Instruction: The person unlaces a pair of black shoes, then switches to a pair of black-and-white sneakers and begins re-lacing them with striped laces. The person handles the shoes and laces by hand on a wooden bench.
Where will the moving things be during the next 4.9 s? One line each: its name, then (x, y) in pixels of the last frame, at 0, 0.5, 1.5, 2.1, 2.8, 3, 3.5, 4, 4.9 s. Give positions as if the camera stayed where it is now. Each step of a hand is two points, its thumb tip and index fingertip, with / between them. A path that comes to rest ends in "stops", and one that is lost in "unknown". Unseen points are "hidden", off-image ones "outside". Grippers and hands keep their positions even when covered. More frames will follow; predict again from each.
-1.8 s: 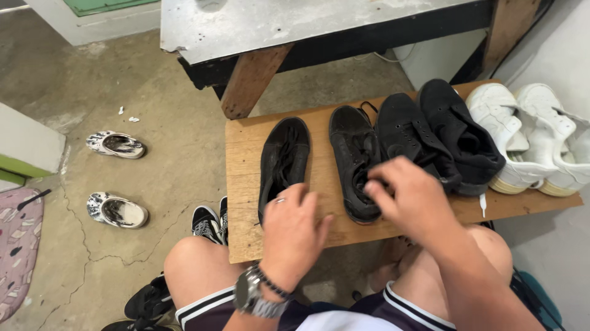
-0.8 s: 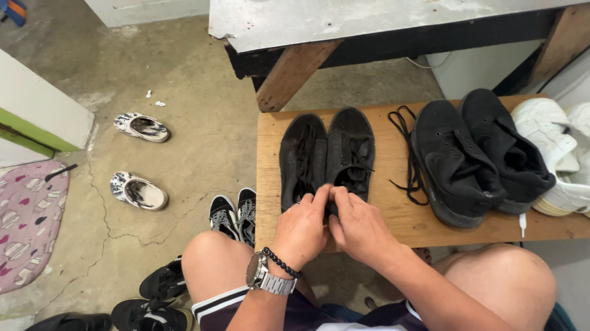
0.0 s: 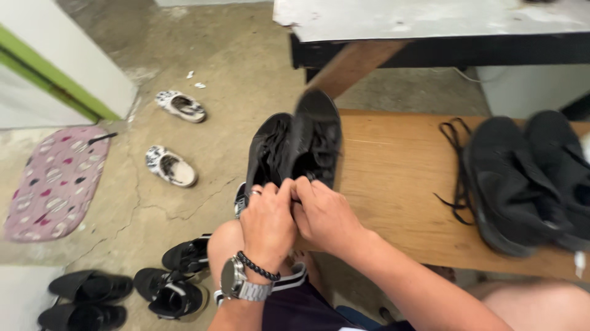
black canvas shoe: (269, 156) (260, 143) (226, 159) stops
black canvas shoe: (313, 143) (294, 122) (238, 145) stops
black-and-white sneaker: (241, 200) (241, 200) (275, 203) (276, 208) (268, 134) (289, 165) (275, 168) (282, 173) (308, 171)
black-and-white sneaker: (243, 214) (243, 214) (312, 217) (310, 215) (326, 136) (341, 167) (328, 167) (329, 172) (341, 166)
black-and-white striped shoelace: (306, 209) (306, 209) (306, 209) (309, 211) (329, 113) (344, 146) (330, 144) (331, 151) (370, 150)
left hand: (290, 201)/(292, 193) (284, 161)/(285, 154) (307, 236)/(297, 226) (305, 235)/(301, 231) (334, 199)/(315, 175) (360, 218)/(340, 199) (290, 185)/(287, 181) (300, 204)/(300, 202) (299, 173)/(290, 130)
right hand: (297, 204)/(298, 195) (288, 161)/(292, 151) (297, 198)/(293, 186) (289, 201)/(285, 188) (324, 164)/(320, 152) (347, 189)/(340, 172) (334, 194)/(336, 184) (330, 201)/(327, 190) (297, 160)/(298, 133)

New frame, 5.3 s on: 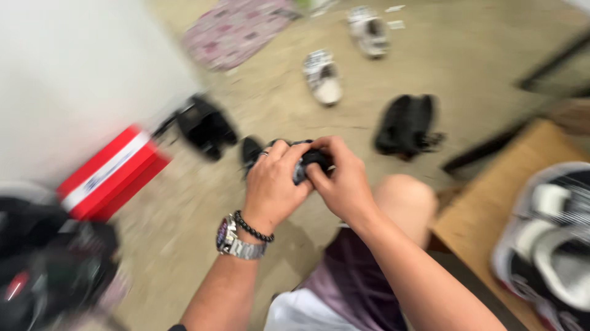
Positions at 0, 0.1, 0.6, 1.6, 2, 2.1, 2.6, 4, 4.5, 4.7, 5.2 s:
dark bundled socks: (313, 165) (297, 170) (176, 278) hidden hidden hidden hidden hidden hidden hidden hidden
black-and-white striped shoelace: (402, 162) (402, 162) (402, 162) (369, 147) (363, 140) (362, 135) (375, 155) (377, 151) (378, 161) (377, 157) (370, 158)
left hand: (310, 175)/(308, 144) (298, 183)/(293, 154) (337, 162)/(330, 128) (367, 143)/(359, 144) (333, 106)/(340, 114) (301, 96)/(310, 100) (374, 160)/(374, 154) (334, 124)/(338, 125) (360, 162)/(356, 170) (381, 168)/(376, 154) (355, 177)/(359, 166)
right hand: (311, 169)/(314, 146) (307, 183)/(304, 157) (339, 160)/(336, 135) (358, 165)/(360, 153) (364, 158)/(364, 152) (364, 158)/(364, 153) (375, 161)/(370, 150) (386, 156)/(380, 157) (420, 139)/(402, 142) (392, 150)/(388, 153) (375, 162)/(379, 161)

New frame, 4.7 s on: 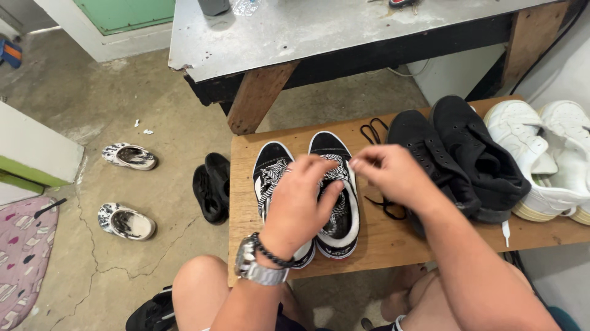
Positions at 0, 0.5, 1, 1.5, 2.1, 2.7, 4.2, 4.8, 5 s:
black-and-white striped shoelace: (336, 173) (332, 172) (336, 175) (338, 169) (337, 182) (338, 174) (327, 172) (333, 170) (324, 166)
left hand: (338, 184)/(333, 170) (321, 191)/(325, 180) (320, 188)/(327, 176) (328, 185)/(332, 170) (340, 158)/(342, 155) (337, 173)/(340, 156) (318, 169)/(315, 171) (323, 172)/(321, 174) (312, 146)/(317, 138)
right hand: (354, 162)/(352, 164) (339, 175)/(344, 173) (346, 186)/(345, 167) (367, 155)/(360, 161) (342, 176)/(337, 174) (350, 171)/(347, 155) (329, 159)/(324, 160) (350, 143)/(342, 142) (327, 176)/(324, 171)

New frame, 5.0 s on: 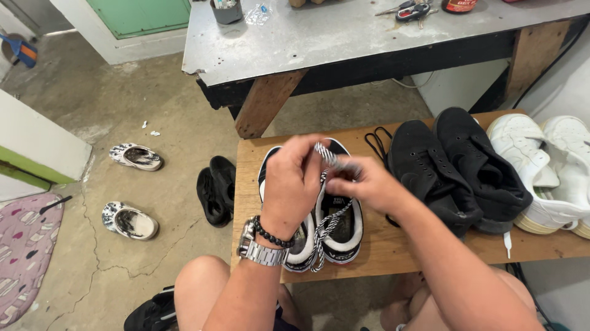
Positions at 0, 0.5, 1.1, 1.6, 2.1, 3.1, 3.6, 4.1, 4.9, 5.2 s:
black-and-white striped shoelace: (330, 175) (335, 191) (335, 171) (339, 173) (336, 178) (335, 160) (342, 179) (331, 187) (345, 177) (344, 171)
left hand: (320, 155)/(325, 147) (314, 221)/(336, 204) (344, 189)/(342, 186) (337, 193)/(337, 186) (332, 157)/(329, 158) (336, 156)/(338, 155) (336, 212)/(360, 196) (324, 198)/(319, 196) (338, 177)/(341, 160) (328, 170)/(330, 166)
right hand: (333, 184)/(330, 179) (367, 169)/(355, 153) (347, 182)/(350, 179) (356, 162)/(354, 164) (354, 179)/(346, 171) (365, 145)/(361, 146) (362, 159)/(354, 160) (331, 179)/(330, 175) (336, 175)/(330, 171) (349, 158)/(342, 153)

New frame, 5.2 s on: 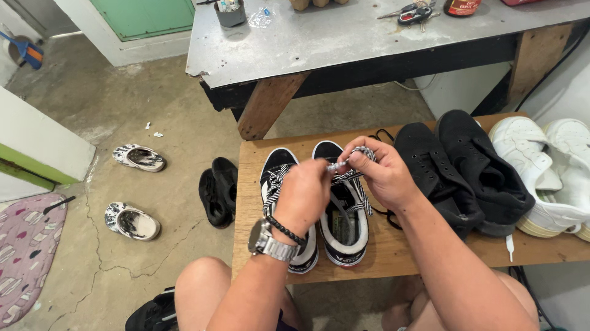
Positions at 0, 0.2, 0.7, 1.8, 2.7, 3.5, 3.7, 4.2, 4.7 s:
black-and-white striped shoelace: (347, 172) (344, 166) (358, 180) (341, 181) (343, 191) (339, 185) (341, 185) (346, 175) (345, 196)
left hand: (330, 171)/(332, 167) (328, 149)/(331, 139) (332, 171)/(332, 170) (363, 219)/(345, 189) (341, 210)/(333, 209) (329, 178)/(323, 180) (334, 191)/(333, 191) (349, 185)/(341, 184) (359, 175)/(343, 177)
right hand: (351, 158)/(344, 154) (335, 183)/(329, 168) (351, 159)/(344, 156) (356, 178)/(360, 179) (364, 169)/(357, 162) (355, 167)/(356, 166) (344, 178)/(349, 177) (346, 159)/(344, 157) (362, 158)/(352, 156)

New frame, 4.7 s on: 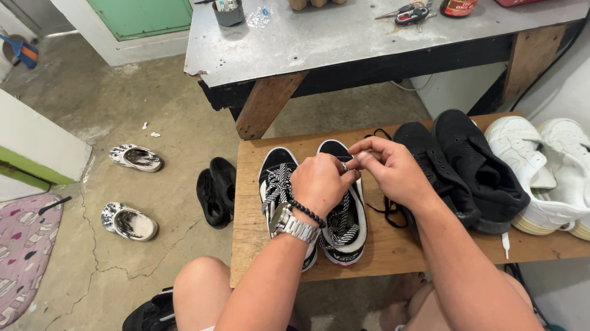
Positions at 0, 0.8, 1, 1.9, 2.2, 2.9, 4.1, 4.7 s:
black-and-white striped shoelace: (343, 195) (353, 172) (340, 174) (345, 158) (341, 175) (340, 179) (344, 176) (342, 200)
left hand: (357, 174)/(341, 176) (359, 167)/(360, 170) (342, 132)/(352, 134) (338, 128)/(345, 130) (344, 201)/(344, 197) (333, 180)/(326, 180) (340, 178)/(330, 180) (353, 168)/(353, 165)
right hand: (360, 158)/(350, 156) (370, 149)/(359, 152) (356, 168)/(349, 170) (354, 174)/(348, 174) (365, 168)/(353, 160) (352, 150)/(343, 145) (349, 156)/(343, 161) (343, 179)/(340, 173)

